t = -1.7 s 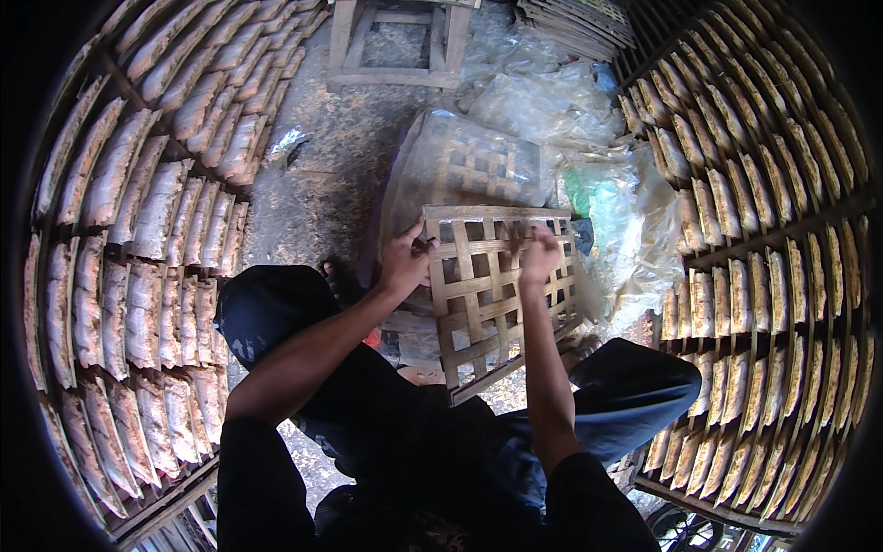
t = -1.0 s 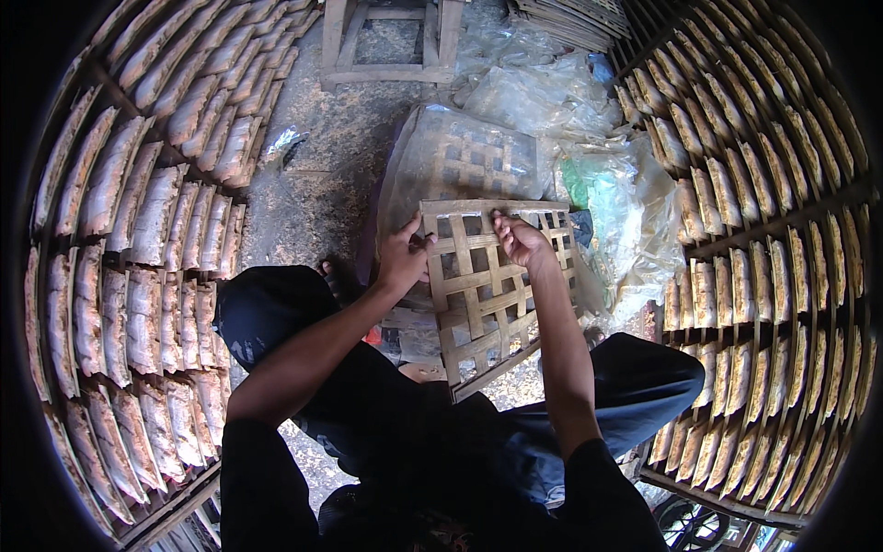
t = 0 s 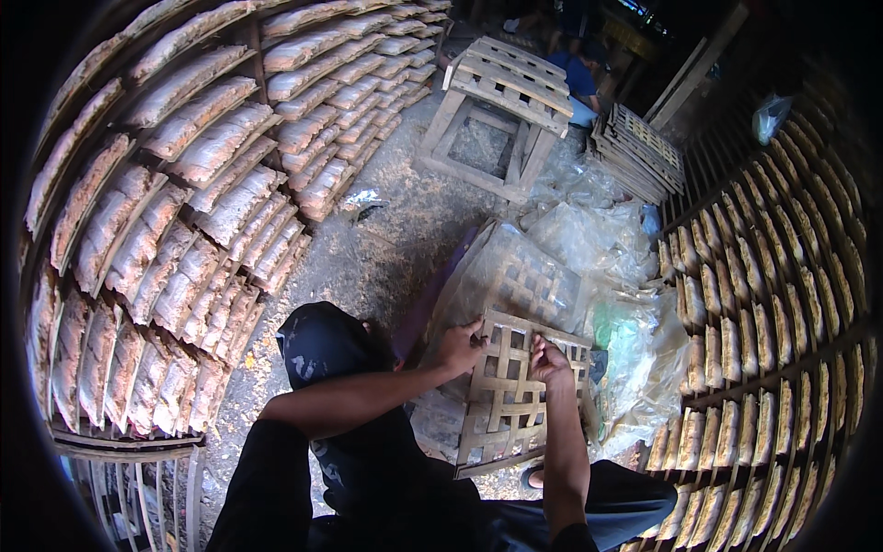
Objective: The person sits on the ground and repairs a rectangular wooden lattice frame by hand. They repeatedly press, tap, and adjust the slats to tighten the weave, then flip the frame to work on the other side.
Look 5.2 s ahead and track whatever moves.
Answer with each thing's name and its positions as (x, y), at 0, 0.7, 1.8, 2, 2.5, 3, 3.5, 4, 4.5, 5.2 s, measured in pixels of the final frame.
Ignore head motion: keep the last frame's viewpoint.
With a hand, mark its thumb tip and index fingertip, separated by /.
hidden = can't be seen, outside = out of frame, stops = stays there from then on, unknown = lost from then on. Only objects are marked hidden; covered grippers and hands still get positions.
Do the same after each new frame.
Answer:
woven bamboo lattice tray: (524, 389) (520, 387) (525, 389) (525, 389) (528, 387) (539, 385) (673, 419) (710, 403) (667, 387) (571, 382)
left hand: (487, 341)/(482, 318) (485, 342)/(478, 320) (487, 341)/(481, 316) (489, 341)/(484, 317) (488, 340)/(481, 313) (502, 337)/(496, 316) (503, 348)/(507, 338) (519, 413)/(537, 365) (518, 367)/(520, 359) (496, 323)/(481, 324)
right hand: (540, 334)/(537, 334) (602, 353)/(601, 355) (620, 354)/(621, 346) (639, 348)/(642, 338) (463, 397)/(503, 369) (489, 413)/(507, 376) (748, 448)/(757, 409) (812, 399)/(819, 354) (790, 361)/(796, 330) (694, 369)/(702, 353)

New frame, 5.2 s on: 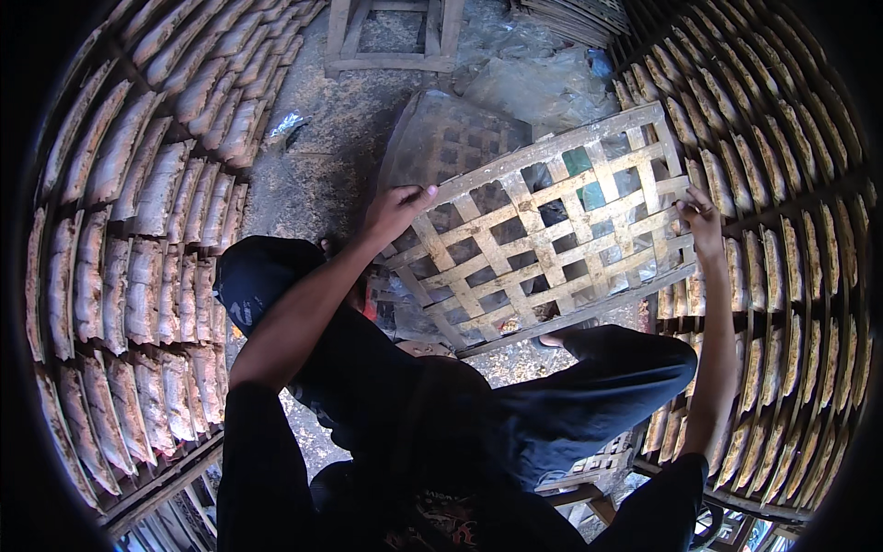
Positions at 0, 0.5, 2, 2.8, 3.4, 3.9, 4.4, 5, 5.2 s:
woven bamboo lattice tray: (541, 235) (505, 237) (531, 247) (530, 249) (532, 246) (508, 242) (505, 242) (522, 246) (525, 244)
left hand: (435, 190)/(424, 197) (412, 199)/(393, 210) (426, 202)/(413, 212) (433, 207)/(417, 215) (434, 206)/(419, 215) (418, 208)/(402, 218) (410, 208)/(396, 220) (430, 205)/(413, 215) (437, 205)/(418, 215)
right hand: (679, 204)/(684, 186) (621, 196)/(631, 183) (569, 188)/(576, 181) (572, 189)/(582, 183) (578, 187)/(584, 181) (620, 182)/(621, 179) (557, 202)/(566, 193) (522, 197)/(535, 186) (533, 193)/(540, 185)

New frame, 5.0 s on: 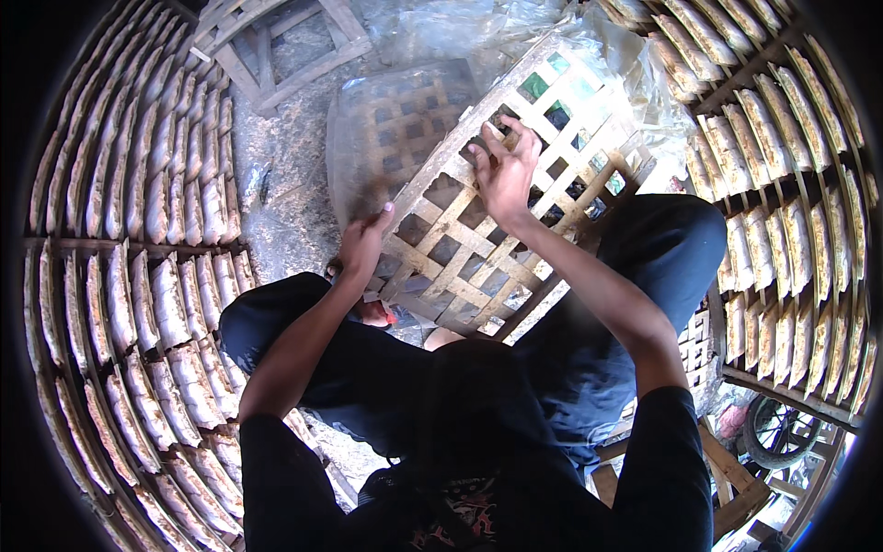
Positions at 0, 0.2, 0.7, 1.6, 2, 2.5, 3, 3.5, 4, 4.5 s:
right hand: (477, 149)/(486, 130) (487, 140)/(490, 127) (485, 142)/(488, 133) (524, 101)/(536, 102) (539, 131)/(537, 119) (467, 162)/(473, 156) (475, 143)/(479, 141) (622, 94)/(618, 88) (624, 112)/(614, 102) (542, 157)/(536, 150)

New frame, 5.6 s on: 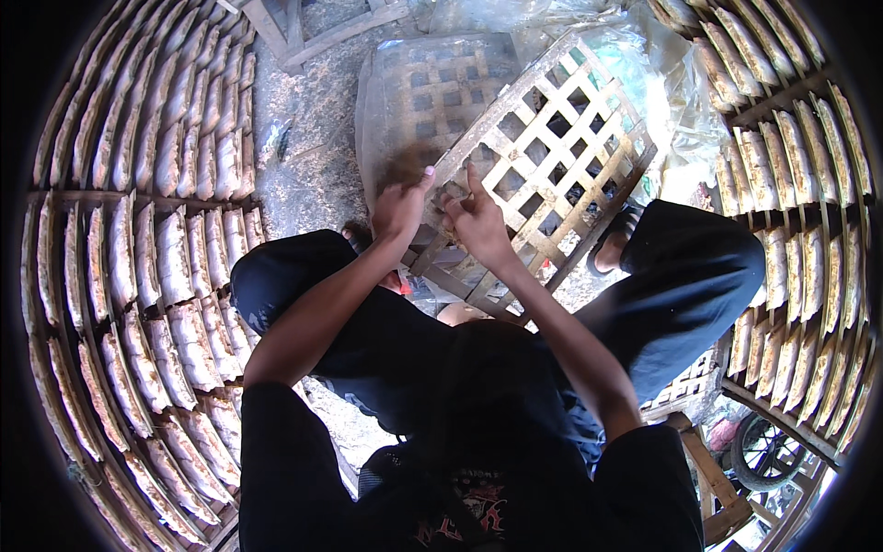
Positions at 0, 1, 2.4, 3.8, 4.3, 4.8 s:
left hand: (427, 167)/(417, 192) (422, 165)/(425, 197) (418, 164)/(424, 195) (423, 167)/(431, 193) (426, 168)/(430, 178) (424, 171)/(425, 176)
right hand: (448, 203)/(473, 173) (460, 186)/(466, 169) (467, 179)/(463, 181) (523, 180)/(518, 174) (433, 201)/(445, 190) (435, 200)/(442, 196)

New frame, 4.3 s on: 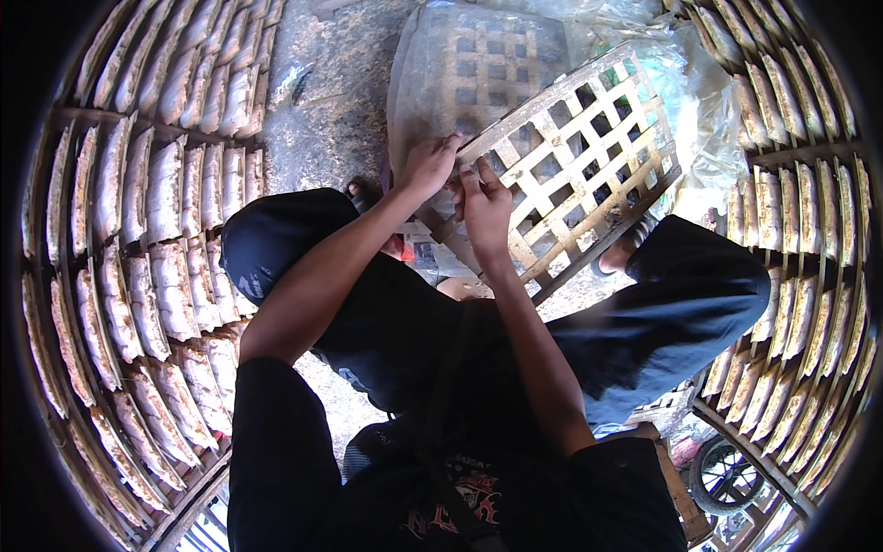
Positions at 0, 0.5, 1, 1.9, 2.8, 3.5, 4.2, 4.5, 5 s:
right hand: (465, 169)/(475, 160) (466, 169)/(472, 166) (532, 158)/(530, 164) (494, 163)/(483, 166) (619, 159)/(601, 138) (540, 111)/(542, 108) (507, 162)/(507, 116) (616, 103)/(649, 98) (577, 131)/(601, 110)

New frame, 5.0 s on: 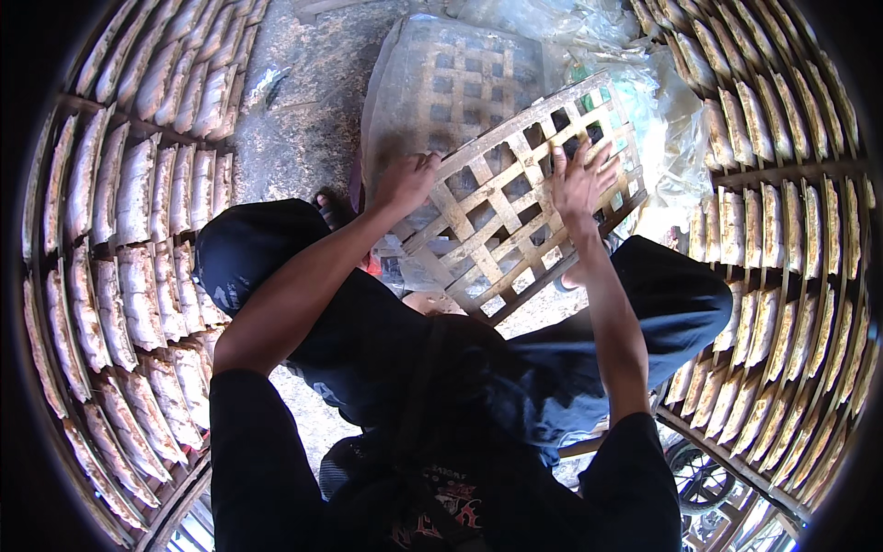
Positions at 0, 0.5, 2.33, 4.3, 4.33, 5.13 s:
right hand: (546, 151)/(571, 131) (529, 130)/(535, 132) (559, 115)/(565, 110) (551, 255)/(570, 259) (550, 256)/(571, 260) (572, 265)/(575, 268)

